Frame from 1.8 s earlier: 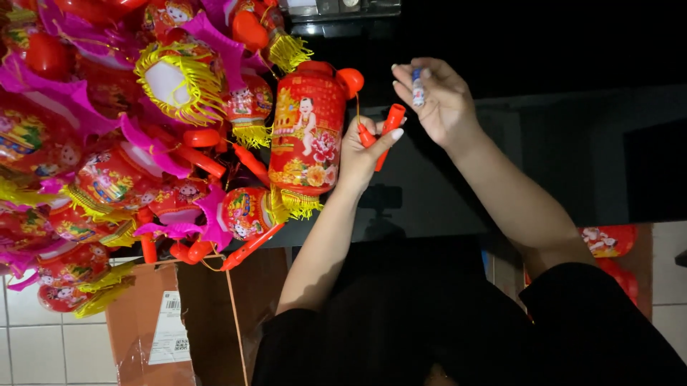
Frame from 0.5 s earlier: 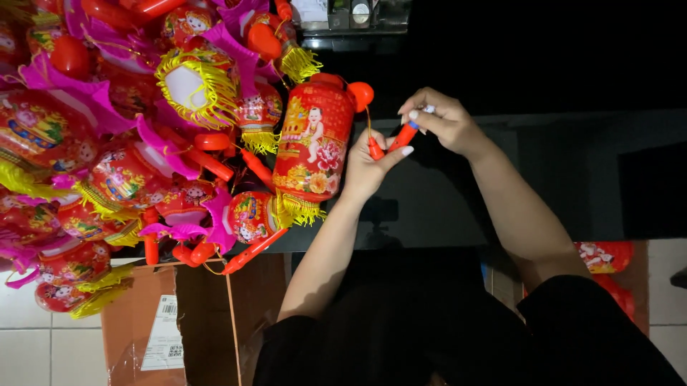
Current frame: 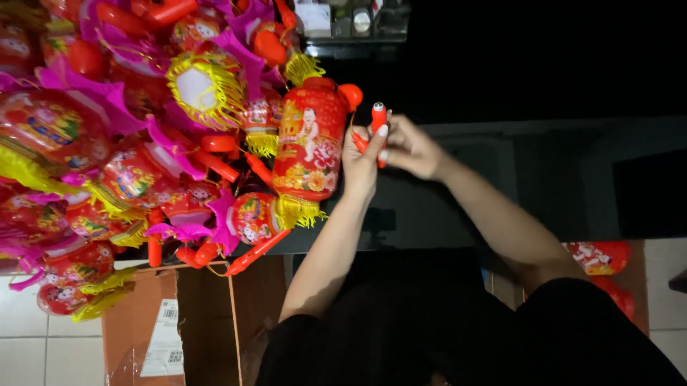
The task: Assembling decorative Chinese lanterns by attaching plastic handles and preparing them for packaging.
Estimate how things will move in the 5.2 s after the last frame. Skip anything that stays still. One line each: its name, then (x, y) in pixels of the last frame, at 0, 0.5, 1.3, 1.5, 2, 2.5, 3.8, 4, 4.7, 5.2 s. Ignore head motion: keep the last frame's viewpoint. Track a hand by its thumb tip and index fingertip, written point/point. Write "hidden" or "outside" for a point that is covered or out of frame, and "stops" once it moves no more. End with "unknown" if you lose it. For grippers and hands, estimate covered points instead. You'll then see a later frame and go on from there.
red cylindrical lantern with yellow tassel: (310, 142) (310, 142) (310, 142) (310, 142) (310, 142) (310, 142) (313, 122) (314, 121) (314, 123) (310, 127)
red plastic tube handle: (380, 135) (419, 113) (404, 137) (402, 135) (412, 132) (412, 132) (415, 139) (419, 141) (412, 139) (414, 138)
blue and white AA battery: (379, 108) (402, 91) hidden hidden hidden hidden hidden hidden hidden hidden
left hand: (381, 129)/(365, 141) (368, 100)/(393, 90) (365, 103)/(374, 88) (373, 106)/(376, 98) (378, 105)/(384, 94) (383, 111)/(383, 98) (395, 117)/(396, 95) (395, 116)/(396, 94) (401, 119)/(397, 98) (402, 121)/(402, 99)
right hand: (383, 151)/(380, 118) (431, 124)/(427, 106) (403, 140)/(406, 128) (405, 139)/(404, 127) (416, 131)/(413, 126) (407, 137)/(412, 131) (412, 131)/(408, 133) (418, 123)/(410, 139) (410, 134)/(406, 134) (408, 138)/(407, 131)

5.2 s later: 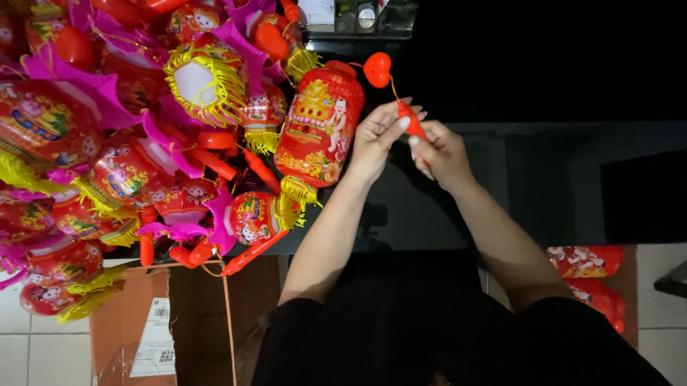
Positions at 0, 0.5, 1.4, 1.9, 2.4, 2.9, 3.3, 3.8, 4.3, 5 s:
red cylindrical lantern with yellow tassel: (320, 127) (331, 131) (358, 138) (363, 159) (377, 164) (371, 183) (374, 198) (363, 153) (371, 149) (365, 150)
red plastic tube handle: (419, 138) (427, 147) (430, 147) (430, 185) (433, 176) (422, 184) (447, 187) (411, 184) (420, 159) (416, 153)
left hand: (408, 121)/(408, 98) (415, 128)/(418, 100) (376, 157)/(318, 120) (336, 171)/(359, 161) (376, 226)/(344, 148) (352, 193)/(330, 151) (342, 217)/(354, 220) (348, 183)/(335, 135) (345, 152)/(365, 150) (337, 150)/(359, 148)
right hand: (412, 138)/(410, 131) (434, 126)/(413, 152) (426, 122)/(415, 128) (438, 156)/(410, 169) (416, 196)/(410, 181) (422, 199)/(420, 187) (450, 229)/(432, 229) (407, 172)/(406, 160) (426, 139)/(412, 135) (422, 133)/(413, 122)

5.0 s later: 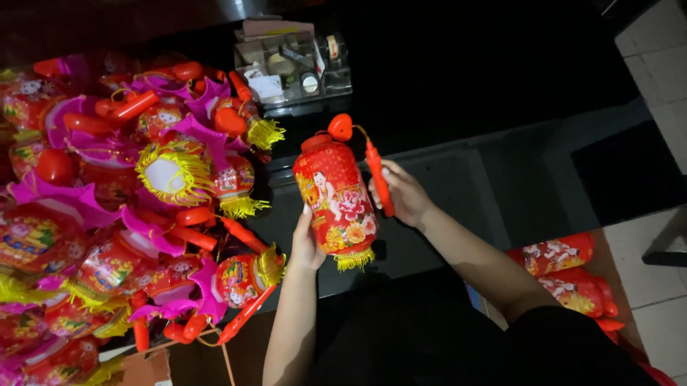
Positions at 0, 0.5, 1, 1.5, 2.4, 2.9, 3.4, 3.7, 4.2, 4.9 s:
red cylindrical lantern with yellow tassel: (336, 195) (331, 194) (334, 194) (351, 209) (342, 214) (355, 229) (356, 208) (356, 214) (326, 208) (329, 198)
red plastic tube handle: (382, 189) (385, 189) (381, 209) (392, 208) (386, 210) (403, 203) (413, 200) (400, 205) (394, 198) (405, 198)
left hand: (309, 202)/(330, 195) (303, 203)/(325, 195) (305, 205)/(329, 195) (305, 208)/(328, 194) (342, 242)/(324, 192) (345, 261)/(357, 305) (373, 263)/(309, 192) (336, 205)/(336, 196) (305, 199)/(315, 198) (410, 228)/(403, 219)
right hand: (383, 171)/(374, 162) (381, 173)/(371, 166) (371, 185)/(366, 183) (380, 184)/(375, 183) (381, 198)/(379, 190) (419, 249)/(406, 237) (423, 208)/(414, 188) (397, 178)/(383, 187) (398, 174)/(377, 180) (399, 179)/(390, 190)

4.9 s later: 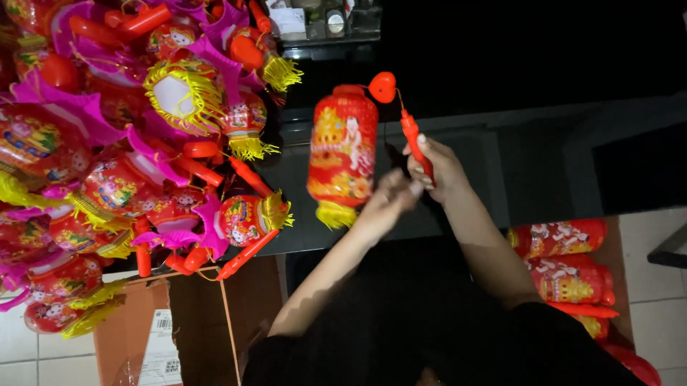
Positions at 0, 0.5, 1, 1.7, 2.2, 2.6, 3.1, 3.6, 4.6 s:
red cylindrical lantern with yellow tassel: (343, 148) (318, 142) (299, 139) (300, 128) stops
red plastic tube handle: (422, 159) (413, 162) (410, 148) (417, 152) (410, 155) (412, 155) (416, 156) (419, 136) (379, 99)
left hand: (423, 188)/(416, 180) (396, 135)/(404, 122) (389, 130)/(395, 116) (386, 131)/(392, 117) (382, 133)/(386, 120) (382, 133)/(387, 121) (381, 131)/(386, 121) (377, 111)/(385, 105) (362, 107)/(386, 112)
right hand: (419, 138)/(407, 149) (418, 155)/(409, 162) (429, 154)/(419, 164) (425, 161)/(432, 152) (414, 167)/(424, 159) (414, 163)/(420, 150) (415, 159)/(421, 148) (420, 139)/(423, 133) (375, 75)/(382, 86)

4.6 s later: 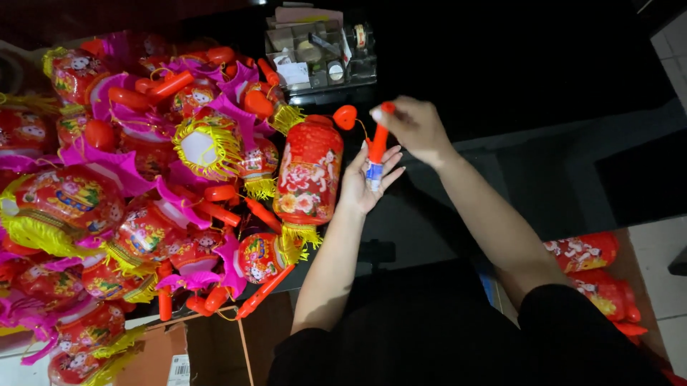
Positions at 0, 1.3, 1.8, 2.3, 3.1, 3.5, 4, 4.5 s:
red plastic tube handle: (380, 135) (371, 127) (390, 118) (394, 162) (401, 171) (403, 167) stops
blue and white AA battery: (374, 180) hidden (357, 132) stops
blue and white AA battery: (375, 168) hidden (374, 126) stops
left hand: (364, 143)/(387, 145) (350, 145)/(361, 146) (369, 147)/(372, 138) stops
right hand: (375, 115)/(382, 123) (374, 138)/(377, 121) (382, 121)/(391, 106) (399, 178)/(402, 164) (408, 180)/(408, 165) (407, 180)/(416, 168) stops

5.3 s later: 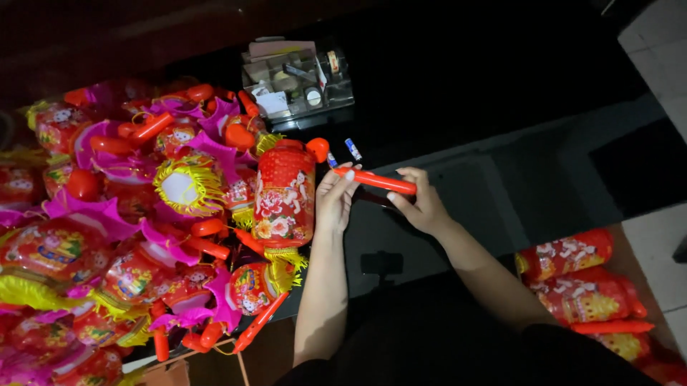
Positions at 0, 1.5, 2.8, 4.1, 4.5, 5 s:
red cylindrical lantern with yellow tassel: (286, 196) (286, 196) (292, 195) (325, 192) (338, 175) (340, 181)
red plastic tube handle: (388, 183) (388, 186) (395, 193) (407, 191) (396, 175) (391, 198)
left hand: (353, 173)/(351, 163) (362, 176)/(357, 164) (381, 181)/(377, 167) (341, 197)/(295, 158) (314, 182)/(333, 159) (309, 186)/(339, 165)
right hand: (394, 193)/(401, 175) (390, 193)/(390, 181) (389, 204)/(392, 188) (406, 179)/(405, 176) (399, 152)/(386, 169) (385, 188)/(374, 189)

